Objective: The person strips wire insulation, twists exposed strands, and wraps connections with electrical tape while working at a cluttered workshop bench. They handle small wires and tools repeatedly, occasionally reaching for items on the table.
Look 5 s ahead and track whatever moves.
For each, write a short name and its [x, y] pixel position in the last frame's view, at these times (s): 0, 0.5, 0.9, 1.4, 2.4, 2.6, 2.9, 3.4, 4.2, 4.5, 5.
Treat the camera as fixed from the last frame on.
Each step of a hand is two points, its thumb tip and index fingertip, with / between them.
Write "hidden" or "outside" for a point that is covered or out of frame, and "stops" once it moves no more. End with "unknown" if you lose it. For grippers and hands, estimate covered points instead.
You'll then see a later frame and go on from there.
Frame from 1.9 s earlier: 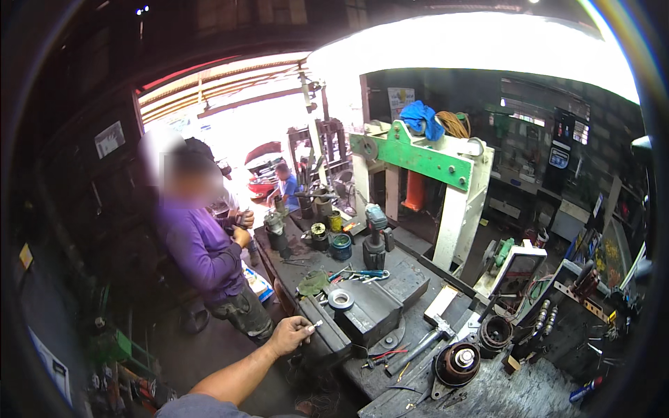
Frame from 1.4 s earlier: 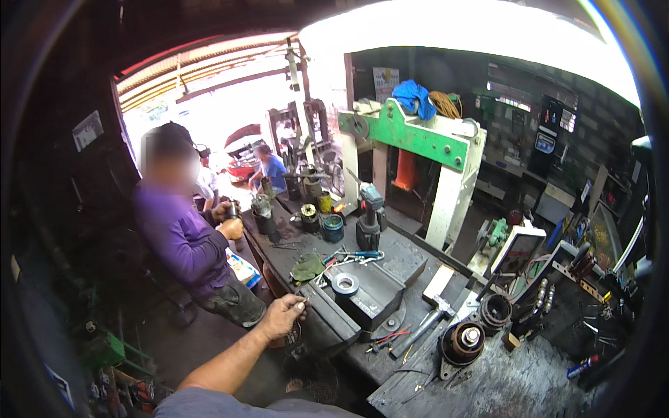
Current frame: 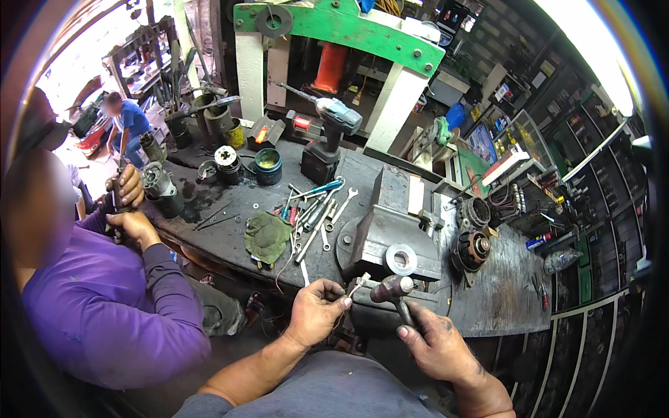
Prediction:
wire with metal terminal: [358, 285] [360, 286] [362, 286] [358, 298] [355, 288] [327, 289] [315, 299] [351, 363] [353, 344] [354, 336] [345, 340]
ball-peen hammer: [397, 296] [394, 286] [403, 280] [380, 288] [458, 292] [499, 298] [475, 313] [466, 314] stops
roll of black electrical tape: [400, 259] [400, 259] [400, 259] [400, 259] [400, 259] [400, 259] [400, 259] [400, 259] [359, 320] [366, 331] [362, 331]
left hand: [349, 298]/[344, 294] [355, 300]/[347, 296] [358, 301]/[349, 296] [359, 301]/[350, 298] [350, 303]/[347, 292] [326, 305]/[327, 293] [313, 308]/[314, 305] [348, 341]/[339, 348] [365, 338]/[361, 319] [371, 354]/[365, 332] [365, 348]/[366, 332]
right hand: [401, 330]/[406, 306] [393, 322]/[398, 299] [397, 315]/[403, 295] [384, 317]/[396, 298] [451, 318]/[457, 298] [487, 318]/[499, 303] [467, 321]/[479, 312] [435, 300]/[443, 281] [369, 337]/[367, 305] [376, 339]/[377, 311] [385, 337]/[383, 324]

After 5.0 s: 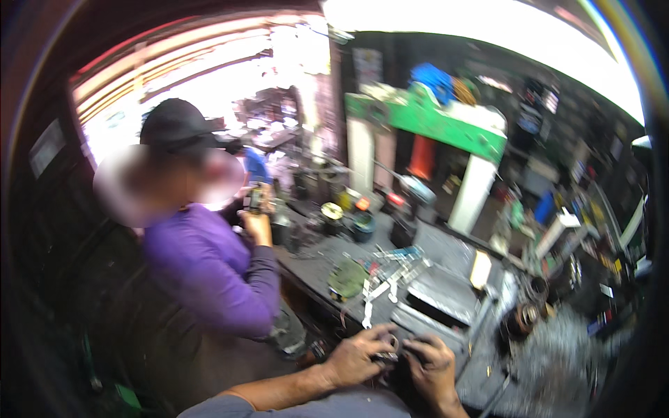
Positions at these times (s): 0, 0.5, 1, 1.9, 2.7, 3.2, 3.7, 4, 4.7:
wire with metal terminal: [373, 348] [365, 351] [358, 353] [360, 349] [363, 352] [366, 355] hidden hidden hidden
roll of black electrical tape: [389, 344] [388, 334] [361, 306] [374, 310] [378, 314] [377, 319] [408, 348] [388, 378] [381, 404]
left hand: [388, 364]/[393, 350] [391, 355]/[386, 338] [377, 302]/[377, 293] [386, 323]/[372, 291] [389, 326]/[377, 297] [357, 299]/[387, 312] [408, 361]/[418, 329] [383, 397]/[408, 350] [377, 415]/[384, 384]
right hand: [406, 355]/[406, 339] [410, 351]/[412, 344] [395, 370]/[394, 367] [385, 332]/[391, 326] [389, 343]/[389, 345] [424, 388]/[415, 369] [413, 365]/[412, 352] [411, 380]/[411, 374] [409, 417]/[415, 413]

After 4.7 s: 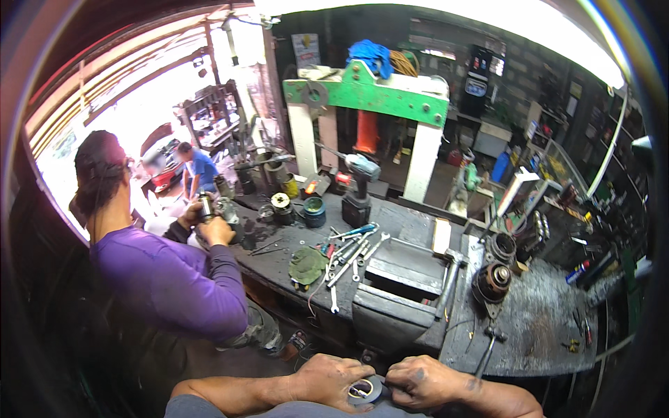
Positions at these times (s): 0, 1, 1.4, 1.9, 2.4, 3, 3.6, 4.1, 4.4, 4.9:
wire with metal terminal: hidden [352, 311] [353, 331] [363, 329] [360, 324] [365, 338] [379, 340] [373, 335] [367, 332] [361, 336]
roll of black electrical tape: [364, 390] [394, 287] stops
left hand: [363, 402]/[362, 369] [360, 322]/[356, 306] [370, 354]/[365, 334] [369, 342]/[371, 339] [354, 330]/[358, 323] [361, 342]/[362, 328] [371, 352]/[374, 343] [372, 340]/[369, 336] [367, 338]/[365, 333] [361, 337]/[356, 328]
right hand: [395, 399]/[400, 393] [422, 365]/[417, 366] [375, 339]/[378, 341] [378, 351]/[372, 347] [376, 337]/[374, 331] [366, 343]/[364, 337] [382, 346]/[380, 351] [402, 318]/[390, 324] [375, 337]/[371, 343] [369, 336]/[371, 335]

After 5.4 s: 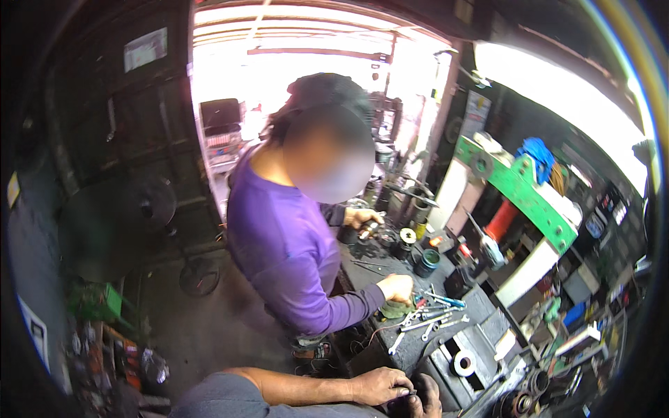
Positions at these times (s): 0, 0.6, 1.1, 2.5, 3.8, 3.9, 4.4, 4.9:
wire with metal terminal: [411, 392] [400, 381] [409, 397] [399, 404] stops
left hand: [406, 392]/[409, 389] [398, 377]/[399, 377] [400, 394]/[403, 390] [395, 402]/[396, 399] [397, 408]/[404, 404] [393, 403]/[396, 400] stops
right hand: [414, 394]/[418, 379] [399, 390]/[405, 390] [406, 401]/[401, 400] [403, 407]/[408, 400] [402, 409]/[391, 413] [433, 406]/[410, 403] [400, 406]/[397, 406] [399, 408]/[398, 407]

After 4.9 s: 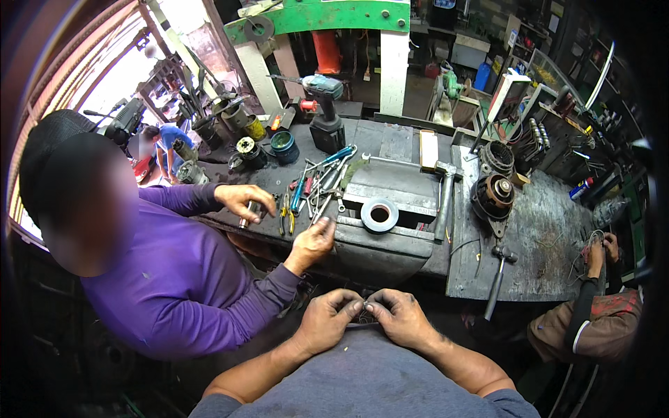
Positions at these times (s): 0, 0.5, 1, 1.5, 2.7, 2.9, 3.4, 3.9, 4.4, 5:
wire with metal terminal: [364, 306] [365, 305] [362, 300] [367, 290] [352, 284] [359, 290] [360, 299] [355, 281] [375, 279] [367, 257]
left hand: [360, 304]/[358, 299] [363, 309]/[363, 303] [359, 296]/[361, 294] [362, 296]/[368, 285] [349, 286]/[350, 280] [355, 293]/[359, 284] [362, 298]/[367, 292] [354, 281]/[354, 277] [371, 284]/[377, 273] [364, 258]/[364, 253]
right hand: [368, 306]/[368, 303] [368, 312]/[370, 300] [366, 312]/[370, 307] [371, 302]/[369, 295] [368, 311]/[368, 304] [365, 305]/[361, 294] [371, 306]/[367, 296] [368, 301]/[371, 296] [379, 285]/[374, 280] [370, 272]/[371, 268]

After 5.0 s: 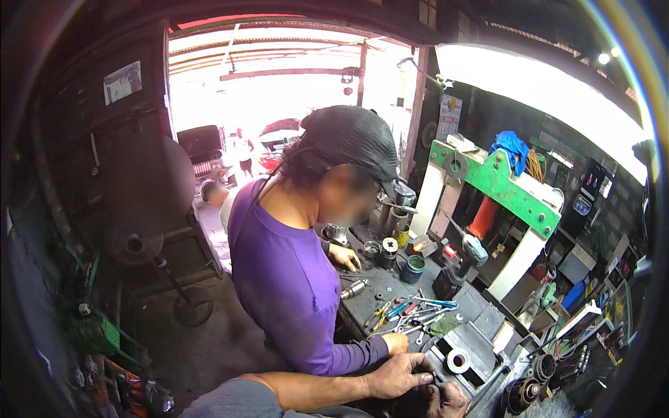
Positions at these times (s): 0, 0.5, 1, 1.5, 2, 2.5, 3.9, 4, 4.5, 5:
wire with metal terminal: [434, 380] [431, 389] [426, 388] [421, 388] [407, 388] [411, 399] [425, 396] [425, 397] [423, 391] [424, 391]
left hand: [430, 380]/[431, 377] [421, 391]/[429, 387] [420, 390]/[429, 383] [417, 390]/[424, 384] [401, 388]/[409, 382] [405, 400]/[413, 397] [419, 398]/[427, 392] [419, 399]/[428, 392] [418, 395]/[427, 387] [419, 392]/[426, 387]
right hand: [431, 389]/[432, 388] [425, 395]/[429, 390] [421, 395]/[430, 388] [417, 396]/[421, 392] [400, 399]/[404, 394] [409, 405]/[413, 399] [420, 401]/[426, 398] [419, 401]/[426, 398] [422, 398]/[425, 393] [423, 405]/[426, 400]

